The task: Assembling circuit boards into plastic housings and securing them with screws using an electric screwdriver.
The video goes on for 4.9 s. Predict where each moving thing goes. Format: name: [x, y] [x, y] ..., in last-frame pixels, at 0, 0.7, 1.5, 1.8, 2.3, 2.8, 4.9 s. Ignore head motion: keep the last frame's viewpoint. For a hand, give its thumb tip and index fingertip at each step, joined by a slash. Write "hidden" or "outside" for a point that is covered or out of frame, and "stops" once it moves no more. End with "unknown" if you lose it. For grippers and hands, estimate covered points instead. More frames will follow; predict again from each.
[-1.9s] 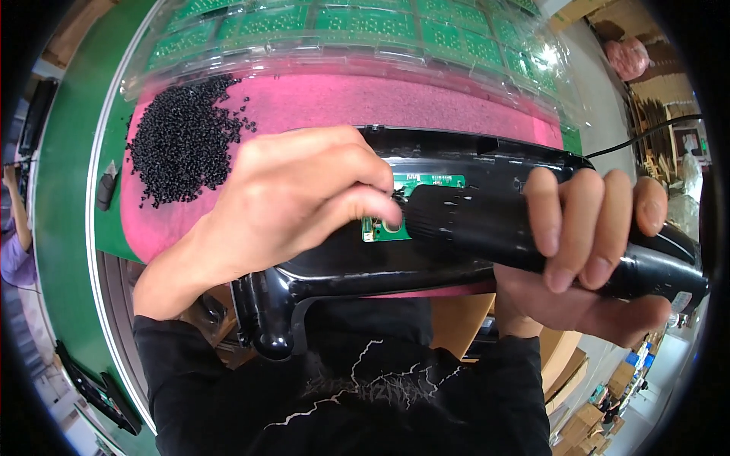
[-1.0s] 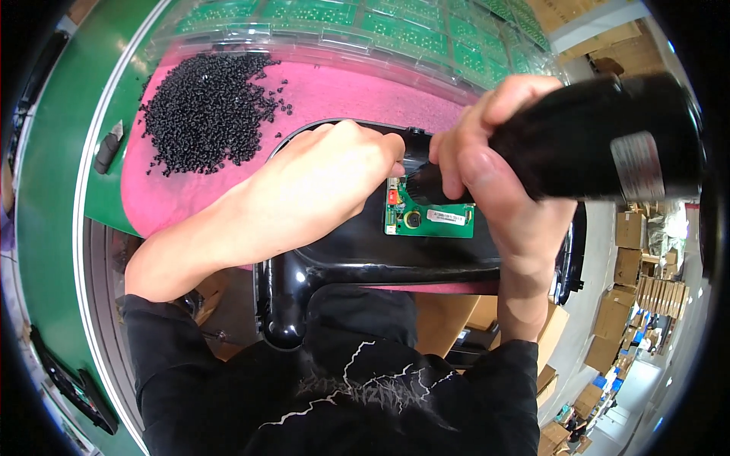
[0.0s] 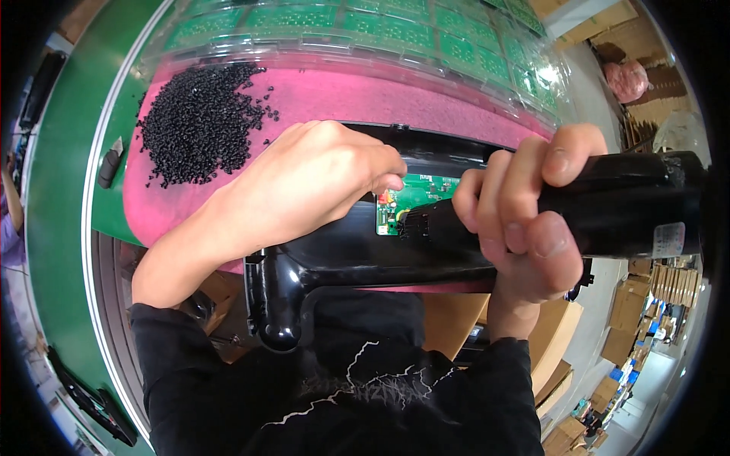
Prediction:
black electric screwdriver: [553, 211] [544, 235] [540, 264] [533, 259] [568, 253] [594, 265] hidden
black plastic housing: [405, 245] [405, 245] [405, 245] [405, 245] [405, 245] [405, 245] [429, 168]
green circuit board: [417, 201] [417, 201] [417, 201] [417, 201] [417, 201] [417, 201] [363, 150]
left hand: [382, 187]/[391, 169] [400, 172]/[370, 163] [393, 194]/[379, 175] [390, 196]/[384, 175] [397, 215]/[392, 195] [420, 197]/[427, 163] [239, 283]/[246, 261]
right hand: [546, 226]/[562, 144] [535, 275]/[573, 198] [467, 313]/[537, 235] [420, 305]/[473, 242] [611, 296]/[637, 236] [638, 299]/[661, 247] [628, 223]/[643, 211]

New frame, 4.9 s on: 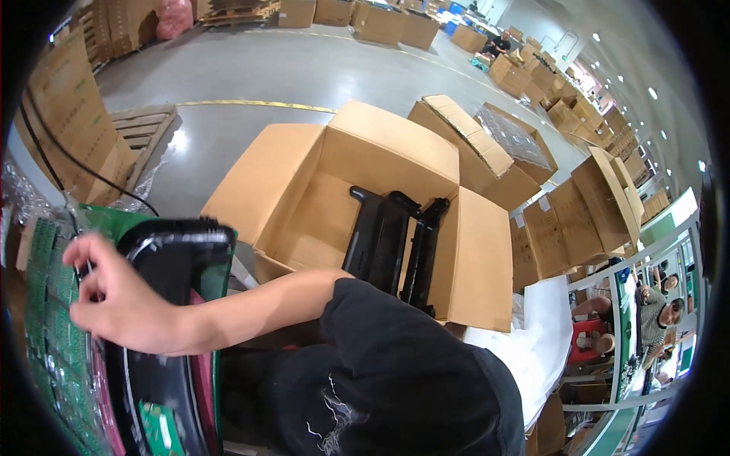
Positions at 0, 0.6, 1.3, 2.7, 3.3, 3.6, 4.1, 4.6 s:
black plastic housing: [374, 237] [363, 243] [354, 239] [159, 443] [148, 440] stops
green circuit board: hidden hidden hidden hidden hidden outside outside [151, 452]
right hand: [78, 313]/[72, 252] [363, 253]/[386, 241] [358, 204]/[362, 209] [55, 348]/[44, 345] unknown

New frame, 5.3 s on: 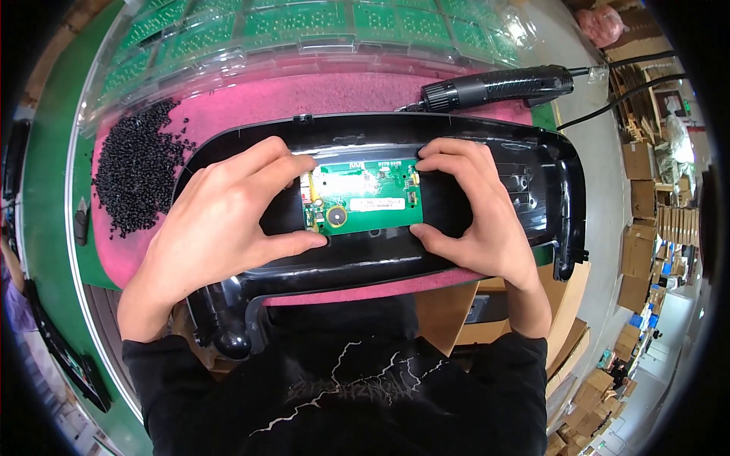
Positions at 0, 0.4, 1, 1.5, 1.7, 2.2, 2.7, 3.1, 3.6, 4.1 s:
black electric screwdriver: [496, 88] [496, 88] [496, 88] [449, 23] [446, 16] [531, 184] [510, 225] [506, 235] [551, 165] [533, 158]
black plastic housing: [382, 211] [382, 211] [345, 200] [358, 234] stops
left hand: [301, 240]/[309, 167] [298, 239]/[304, 165] [220, 126]/[207, 95] [193, 132]/[196, 118] [194, 125]/[193, 117] [286, 190]/[291, 164] [299, 194]/[306, 173] [302, 198]/[308, 181] [289, 198]/[283, 186] [310, 237]/[304, 218]
right hand: [428, 226]/[428, 168] [427, 224]/[423, 166] [554, 121]/[567, 84] [454, 14]/outside outside unknown

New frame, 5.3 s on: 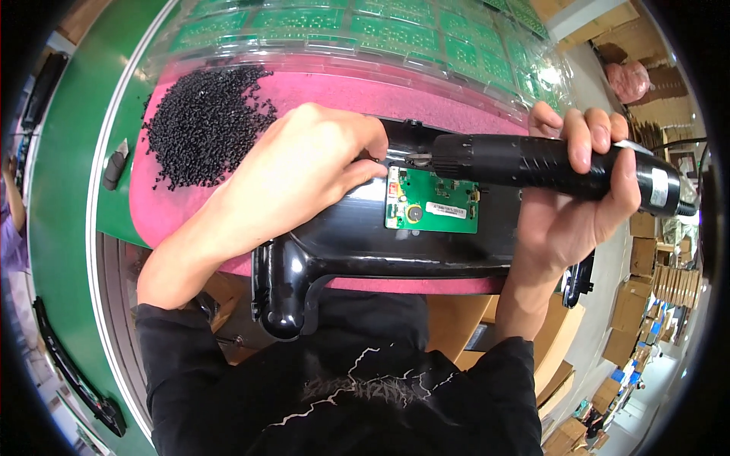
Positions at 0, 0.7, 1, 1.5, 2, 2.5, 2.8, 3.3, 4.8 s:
black electric screwdriver: [547, 165] [546, 180] [552, 183] [551, 191] [506, 180] [515, 184] [540, 198] [548, 208] [517, 258]
left hand: [378, 166]/[370, 149] [390, 176]/[390, 156] [394, 185]/[391, 160] [384, 140]/[384, 130] [386, 158]/[380, 142] [381, 186]/[375, 166] [401, 191]/[394, 177] [405, 184]/[401, 170] [399, 183]/[380, 170]
right hand: [629, 156]/[616, 139] [649, 186]/[635, 165] [650, 187]/[633, 166] [633, 192]/[615, 156] [562, 178]/[542, 107] [621, 174]/[600, 137] [663, 215]/[650, 186] [661, 235]/[649, 199] [487, 308]/[502, 197]

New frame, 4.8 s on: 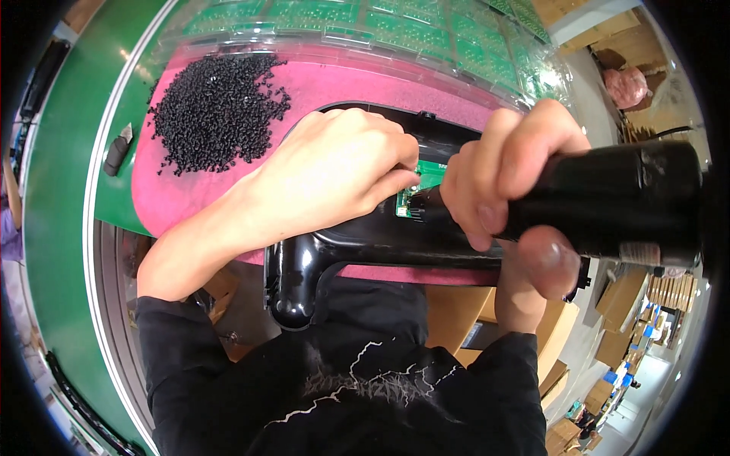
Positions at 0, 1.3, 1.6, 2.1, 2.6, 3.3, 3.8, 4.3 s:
black electric screwdriver: [559, 205] [589, 241] [596, 225] [607, 234] [580, 146] [581, 157] stops
black plastic housing: [411, 230] [411, 230] [411, 230] [411, 230] [444, 215] [444, 206] [467, 212] [43, 204]
green circuit board: [422, 186] [422, 186] [422, 186] [422, 186] [396, 183] [391, 197] [419, 225] hidden
left hand: [409, 173]/[390, 161] [415, 207]/[423, 185] [399, 197]/[419, 168] [402, 179]/[424, 157] [373, 131]/[388, 107] [351, 147]/[342, 125] [350, 182]/[356, 159] [32, 268]/[35, 245]
right hand: [513, 278]/[519, 179] [663, 315]/[664, 245] [638, 234]/[614, 189] [618, 255]/[607, 193] [587, 223]/[584, 192] unknown

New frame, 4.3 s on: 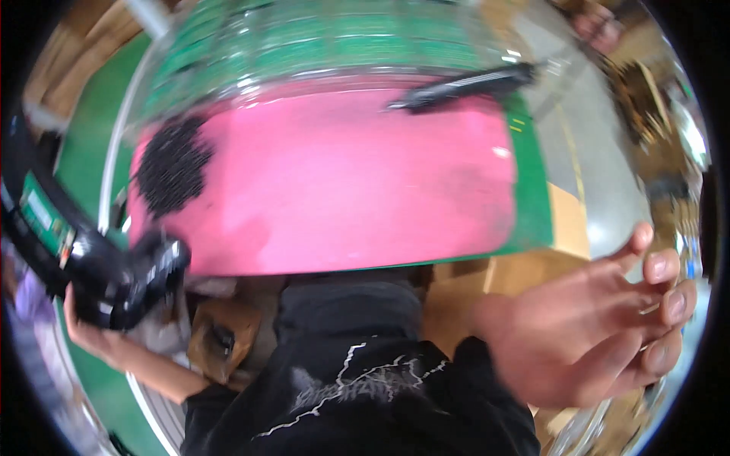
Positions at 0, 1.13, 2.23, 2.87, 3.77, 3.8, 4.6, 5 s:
black plastic housing: [74, 245] hidden [76, 302] stops
green circuit board: [43, 214] hidden [80, 312] stops
black plastic housing: hidden [491, 310] [613, 259] [387, 207] [360, 191] stops
green circuit board: hidden hidden hidden hidden hidden hidden [345, 197] [351, 223]
left hand: [68, 293]/[70, 279] [101, 179]/[106, 164] [223, 171]/[207, 130] [329, 159]/[322, 145] [303, 131]/[304, 104] [301, 126]/[301, 99] [283, 209]/[326, 179] [301, 252]/[324, 178]
right hand: [622, 337]/[647, 359] [456, 311]/[465, 319] [626, 295]/[643, 299] [348, 118]/[335, 87] [430, 0]/outside outside [402, 170]/[399, 144] [418, 202]/[411, 192]

